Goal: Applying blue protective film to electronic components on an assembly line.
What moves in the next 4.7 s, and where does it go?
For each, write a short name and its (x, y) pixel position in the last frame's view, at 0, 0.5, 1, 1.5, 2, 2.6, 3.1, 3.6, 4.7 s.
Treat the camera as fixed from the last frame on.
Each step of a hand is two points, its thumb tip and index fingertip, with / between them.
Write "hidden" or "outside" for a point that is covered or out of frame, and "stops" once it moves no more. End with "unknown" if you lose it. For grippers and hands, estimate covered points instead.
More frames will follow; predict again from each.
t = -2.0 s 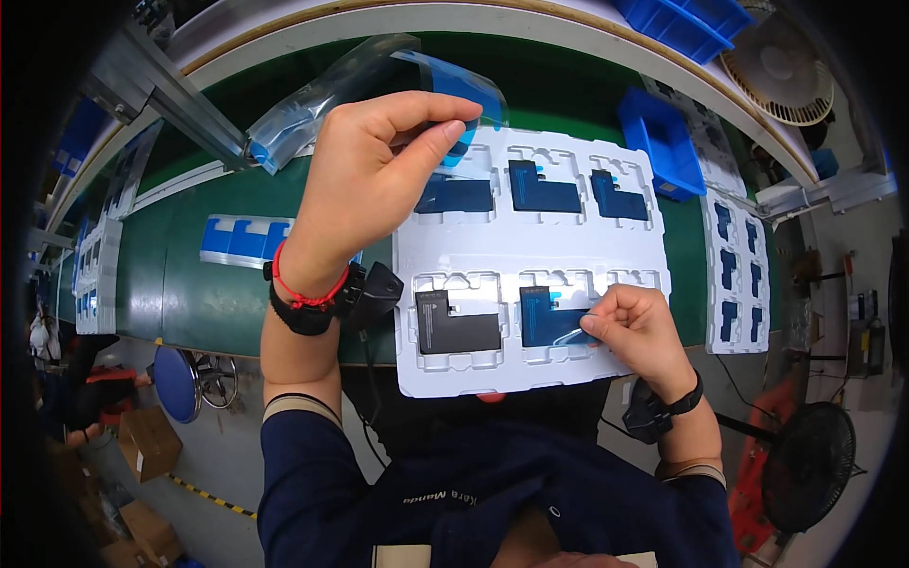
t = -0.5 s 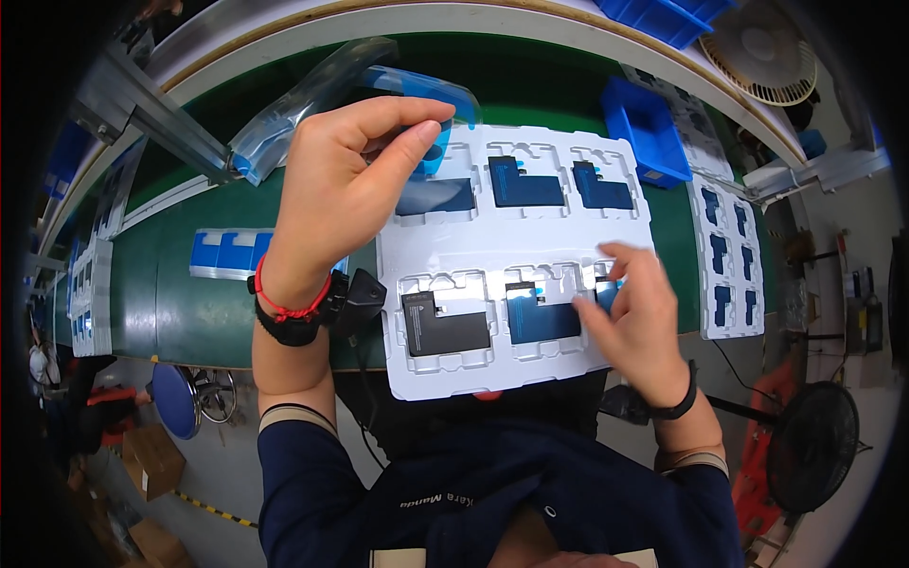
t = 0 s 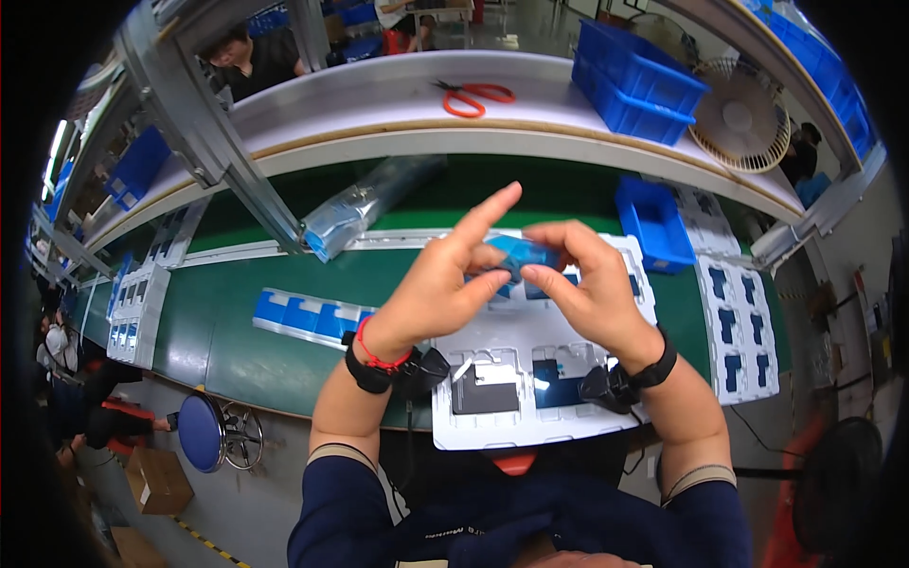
clear backing strip with blue films: (511, 256) (485, 235) (503, 245) (424, 175) (431, 183) stops
L-shaped blue protective film: hidden (569, 244) (527, 271) (540, 348) (486, 392) (485, 391) (485, 394) (482, 392) (476, 390)
left hand: (499, 280)/(508, 189) (514, 262)/(498, 262) (515, 281)/(509, 274) (445, 203)/(442, 184) (458, 209)/(445, 186) (468, 214)/(453, 191) (470, 216)/(455, 195) (467, 217)/(454, 196) (455, 219)/(447, 200)
right hand: (527, 275)/(531, 233) (606, 237)/(613, 225) (542, 284)/(551, 236) (573, 345)/(578, 347) (518, 387)/(525, 388) (516, 386)/(522, 386) (515, 386)/(523, 389) (513, 394)/(515, 371) (642, 329)/(652, 316)

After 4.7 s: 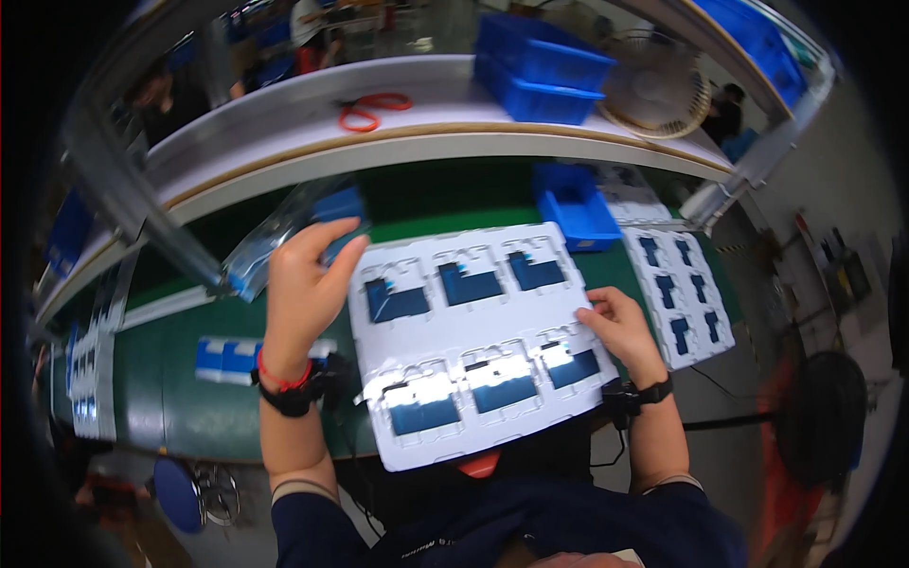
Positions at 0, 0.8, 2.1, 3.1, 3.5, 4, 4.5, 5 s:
white six-pocket component tray: (480, 335) (471, 329) (635, 279) (672, 286) (672, 287) (679, 286) stops
clear backing strip with blue films: (338, 213) (337, 216) (345, 219) (338, 218) (329, 218) (387, 233) (410, 267) (419, 277)
L-shaped blue protective film: (501, 386) (489, 386) (635, 320) (655, 285) (655, 286) (666, 290) stops
L-shaped blue protective film: (422, 406) (406, 408) (563, 281) (641, 244) (637, 246) (648, 249) stops
L-shaped blue protective film: (338, 209) (338, 213) (345, 215) (339, 216) (330, 215) (387, 230) (414, 268) (419, 277)
left hand: (360, 243)/(351, 225) (357, 248)/(348, 230) (366, 245)/(359, 230) (353, 250)/(346, 236) (344, 249)/(339, 232) (381, 261)/(365, 203) (420, 290)/(411, 224) (415, 294)/(425, 223)
right hand: (577, 316)/(586, 300) (580, 308)/(586, 302) (712, 352)/(708, 323) (680, 341)/(700, 357) (683, 342)/(711, 354) (498, 268)/(494, 243) (432, 289)/(435, 271) (438, 280)/(431, 272)

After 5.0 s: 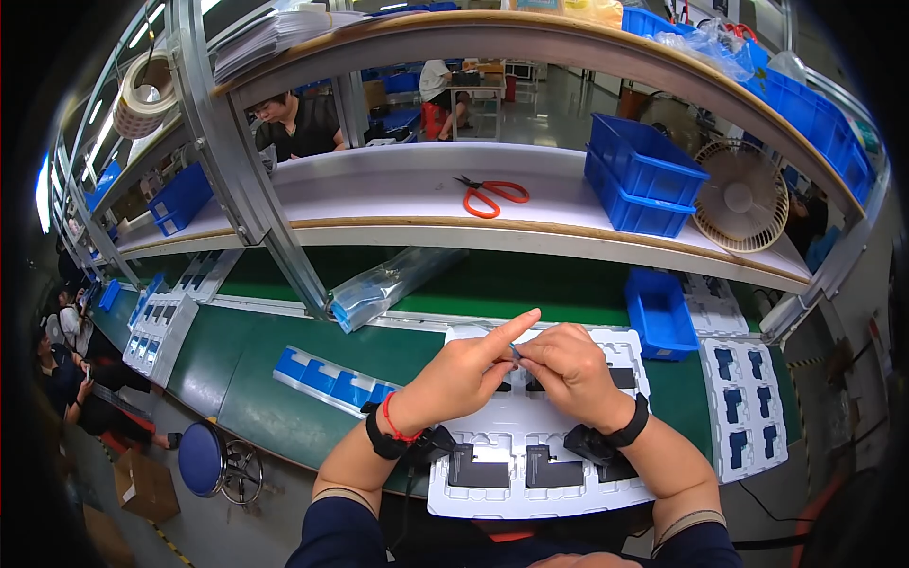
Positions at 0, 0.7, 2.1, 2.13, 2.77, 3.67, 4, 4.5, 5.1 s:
clear backing strip with blue films: (514, 355) (470, 323) (483, 310) (483, 304) (475, 360) (490, 396) stops
L-shaped blue protective film: (514, 355) (472, 327) (564, 283) (567, 281) (515, 336) (613, 369) stops
left hand: (507, 369)/(530, 310) (460, 300)/(468, 283) (461, 296)/(472, 293) (455, 292)/(466, 288) (500, 337)/(509, 342) (513, 363)/(518, 351) stops
right hand: (530, 361)/(526, 353) (576, 310)/(570, 298) (589, 303)/(577, 301) (593, 301)/(581, 297) (550, 346)/(547, 311) (636, 364)/(638, 367) (634, 364)/(635, 367) stops

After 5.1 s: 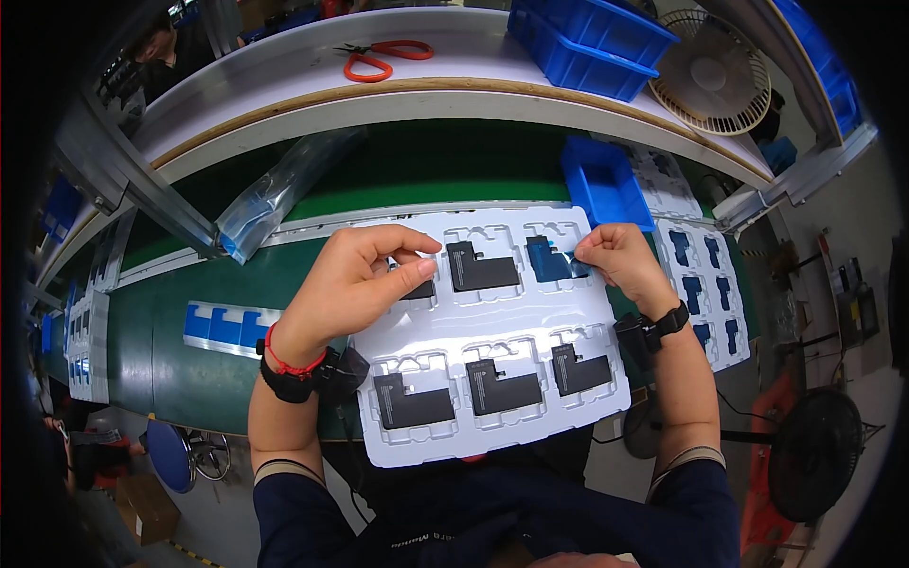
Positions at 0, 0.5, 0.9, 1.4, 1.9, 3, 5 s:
clear backing strip with blue films: (409, 310) (410, 309) (428, 308) (637, 315) (610, 410) hidden hidden
clear backing strip with blue films: (234, 328) (234, 328) (234, 328) (234, 328) (234, 328) (257, 324) (252, 233)
left hand: (430, 268)/(434, 252) (426, 266)/(431, 250) (429, 276)/(428, 247) (392, 327)/(383, 277) (282, 302)/(269, 284) (296, 336)/(263, 312) (260, 209)/(250, 206)
right hand: (578, 253)/(580, 255) (579, 257)/(585, 240) (498, 322)/(498, 253) (681, 351)/(672, 342) (627, 439)/(621, 439) unknown

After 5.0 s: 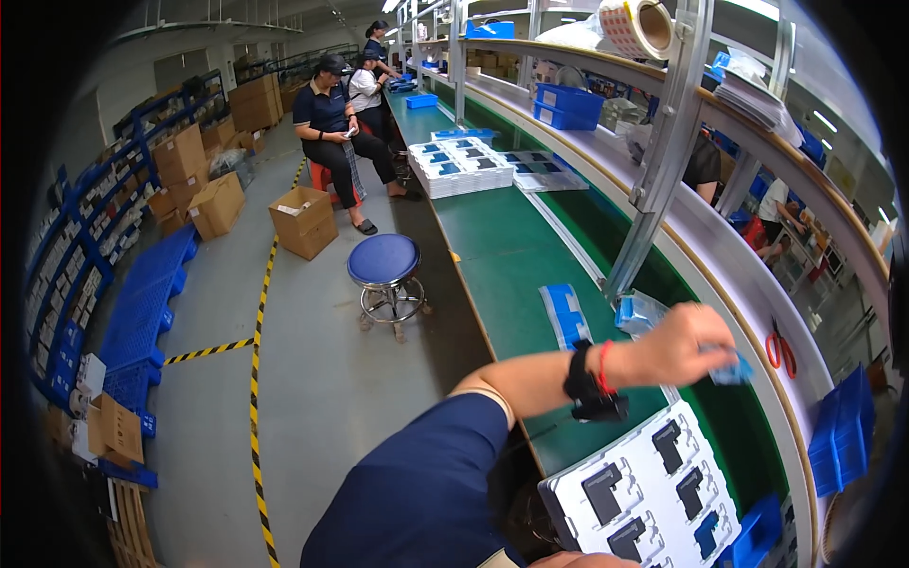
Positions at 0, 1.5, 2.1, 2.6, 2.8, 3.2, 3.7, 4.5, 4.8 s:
clear backing strip with blue films: (730, 369) (728, 422) (734, 445) (726, 441) (724, 443) stops
left hand: (731, 363)/(725, 354) (738, 465)/(762, 423) (741, 460)/(751, 435) (746, 446)/(749, 438) (747, 442)/(748, 450) (748, 441)/(730, 479) stops
right hand: outside (742, 483)/(751, 477) (740, 485)/(749, 479) (737, 488)/(746, 481) (730, 490)/(741, 483) unknown

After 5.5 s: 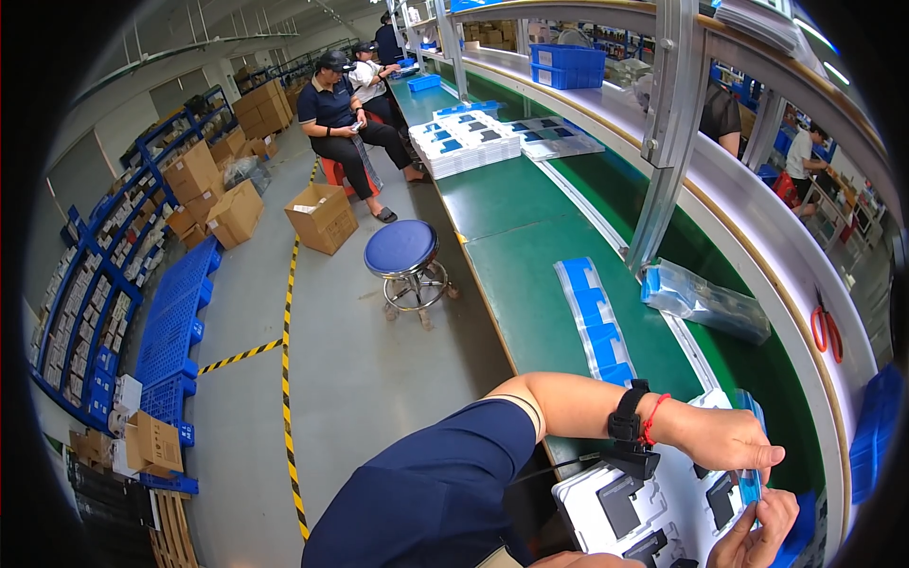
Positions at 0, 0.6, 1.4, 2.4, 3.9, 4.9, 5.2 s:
clear backing strip with blue films: (751, 452) (747, 451) (751, 453) (773, 412) (781, 391) (787, 399) (749, 337)
L-shaped blue protective film: hidden hidden hidden hidden (776, 453) (786, 467) (774, 425)
left hand: (780, 457)/(753, 486) (778, 457)/(752, 487) (779, 462)/(750, 487) (752, 475)/(766, 443) (766, 440)/(755, 434) (765, 449)/(761, 441) (756, 398)/(762, 385)

